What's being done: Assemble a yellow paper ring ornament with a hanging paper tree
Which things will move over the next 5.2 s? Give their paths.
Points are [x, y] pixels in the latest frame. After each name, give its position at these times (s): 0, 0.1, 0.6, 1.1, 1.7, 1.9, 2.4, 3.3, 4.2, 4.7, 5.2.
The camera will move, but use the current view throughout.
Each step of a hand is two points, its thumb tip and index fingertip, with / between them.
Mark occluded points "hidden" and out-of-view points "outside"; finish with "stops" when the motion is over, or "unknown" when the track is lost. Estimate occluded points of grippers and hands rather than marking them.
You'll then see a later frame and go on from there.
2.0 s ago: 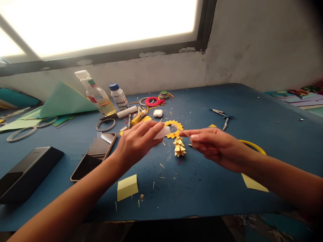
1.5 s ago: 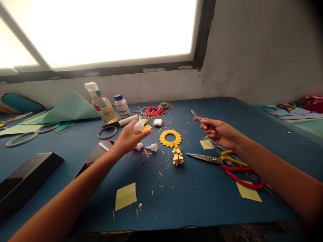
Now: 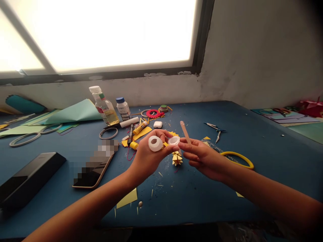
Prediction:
small white glue bottle: [155, 143] [158, 142] [167, 152] [168, 158] [168, 157] [168, 160] [169, 159] [165, 146] [153, 137] [148, 133] [148, 133]
white nozzle cap: [174, 141] [176, 143] [179, 146] [180, 152] [178, 152] [178, 155] [177, 155] [177, 140] hidden hidden hidden
wooden craft stick: [185, 132] [188, 131] [191, 136] [189, 142] [190, 139] [191, 141] [186, 141] [183, 134] [191, 122] stops
yellow paper ring with hanging paper tree: [174, 134] [174, 134] [174, 134] [174, 134] [174, 134] [174, 134] [174, 134] [174, 134] [172, 138] [169, 111] [160, 118]
left hand: [178, 147]/[163, 145] [179, 149]/[165, 147] [179, 156]/[171, 155] [181, 166]/[175, 166] [180, 164]/[173, 166] [181, 166]/[175, 167] [180, 163]/[176, 164] [171, 149]/[163, 147] [169, 135]/[165, 134] [168, 109]/[166, 106] [161, 108]/[161, 111]
right hand: [178, 144]/[176, 145] [178, 143]/[177, 145] [178, 154]/[174, 143] [179, 159]/[174, 151] [176, 152]/[175, 152] [175, 156]/[177, 156] [174, 156]/[176, 155] [175, 148]/[175, 145] [192, 123]/[188, 132] [194, 121]/[191, 131] [193, 124]/[189, 133]

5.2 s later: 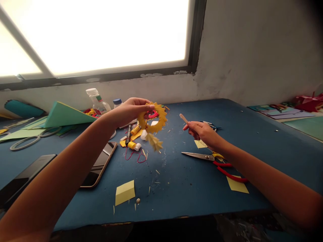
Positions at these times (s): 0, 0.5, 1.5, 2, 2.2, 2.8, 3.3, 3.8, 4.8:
wooden craft stick: [185, 120] [180, 128] [175, 145] [174, 145] [175, 144] [175, 145] stops
yellow paper ring with hanging paper tree: [153, 118] [164, 156] [166, 155] stops
left hand: [155, 108]/[155, 111] [172, 148]/[171, 150] [169, 146]/[172, 147] stops
right hand: [186, 122]/[184, 131] [184, 130]/[180, 138] [183, 144]/[176, 145] stops

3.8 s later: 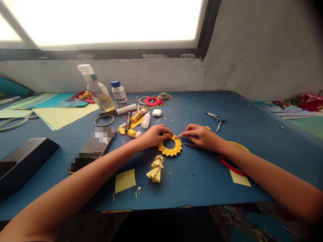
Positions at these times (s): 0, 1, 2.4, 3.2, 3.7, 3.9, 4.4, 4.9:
wooden craft stick: [178, 136] [180, 137] [190, 124] [185, 130] [183, 132] [175, 134] [173, 136] [173, 136]
left hand: [172, 136]/[175, 136] [173, 136]/[175, 136] [172, 136]/[174, 136] [132, 125]/[134, 124] [132, 127]/[133, 130] [132, 127]/[132, 126] [126, 126]/[127, 128] [127, 127]/[122, 129]
right hand: [188, 136]/[181, 136] [189, 135]/[181, 136] [195, 128]/[188, 127] [190, 130]/[185, 129] [187, 131]/[181, 131] [178, 133]/[173, 133] [177, 134]/[171, 134] [177, 135]/[171, 135]

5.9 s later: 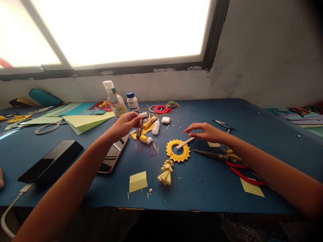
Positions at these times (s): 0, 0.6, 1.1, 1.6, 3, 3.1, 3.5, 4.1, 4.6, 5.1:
red thread: [138, 130] [167, 129] [187, 130] [191, 137] [192, 136] [192, 136] [196, 131] [195, 137] [201, 137] [201, 135]
left hand: [145, 117]/[141, 121] [178, 122]/[175, 120] [190, 130]/[188, 130] [187, 139]/[183, 142] [195, 134]/[192, 136] [194, 134]/[192, 135] [194, 134]/[192, 132] [197, 136]/[193, 134] [200, 142]/[199, 139] [204, 146]/[202, 143]
right hand: [188, 136]/[183, 134] [178, 124]/[175, 122] [189, 132]/[187, 133] [200, 137]/[200, 139] [193, 132]/[186, 139] [194, 130]/[187, 137] [203, 124]/[196, 129] [195, 138]/[194, 139] [201, 130]/[199, 132] [205, 125]/[203, 127]

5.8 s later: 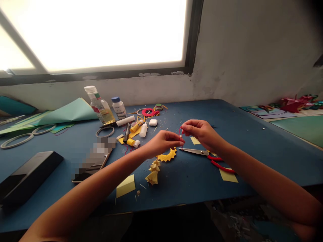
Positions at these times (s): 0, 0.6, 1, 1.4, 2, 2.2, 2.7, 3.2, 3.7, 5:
red and yellow handled scissors: [210, 155] [210, 155] [210, 155] [210, 155] [210, 155] [210, 155] [210, 155] [213, 153] [223, 148] [210, 150]
red thread: [181, 134] [183, 133] [181, 134] [175, 140] [173, 142] [173, 143] [174, 145] [180, 141] [186, 150] [187, 152]
left hand: [186, 145]/[185, 144] [183, 140]/[180, 145] [180, 139]/[176, 145] [172, 140]/[168, 146] [171, 146]/[167, 152] [169, 144]/[165, 150] [174, 141]/[169, 147] [179, 138]/[172, 143] [176, 140]/[177, 145] [178, 144]/[179, 148]
right hand: [182, 127]/[182, 130] [186, 124]/[188, 123] [186, 129]/[186, 127] [184, 137]/[179, 138] [181, 141]/[177, 142] [181, 140]/[177, 142] [195, 140]/[195, 141] [217, 158]/[215, 154] [225, 163]/[221, 143] [212, 162]/[209, 150]

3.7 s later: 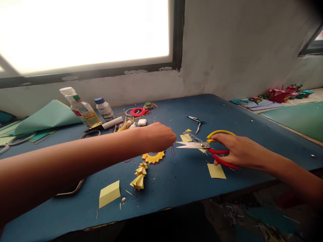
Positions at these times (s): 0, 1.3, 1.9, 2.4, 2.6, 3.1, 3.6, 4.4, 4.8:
red and yellow handled scissors: [207, 146] [195, 149] [192, 148] [199, 136] stops
red thread: [173, 150] [174, 152] [169, 156] [169, 156] [169, 156] [170, 156] [172, 153] [168, 137] [166, 138]
left hand: [161, 141]/[163, 146] [163, 145]/[165, 149] [160, 141]/[161, 145] [135, 135]/[130, 136] [149, 139]/[145, 141] [166, 156]/[168, 156] [168, 157]/[167, 160] [170, 142]/[167, 141] [167, 141]/[168, 143]
right hand: [213, 161]/[209, 140] [200, 160]/[197, 148] [194, 160]/[195, 147] [204, 137]/[204, 133] [187, 147]/[186, 146] [171, 158]/[170, 157] [173, 159]/[170, 155] [169, 138]/[170, 139] [166, 136]/[168, 138]

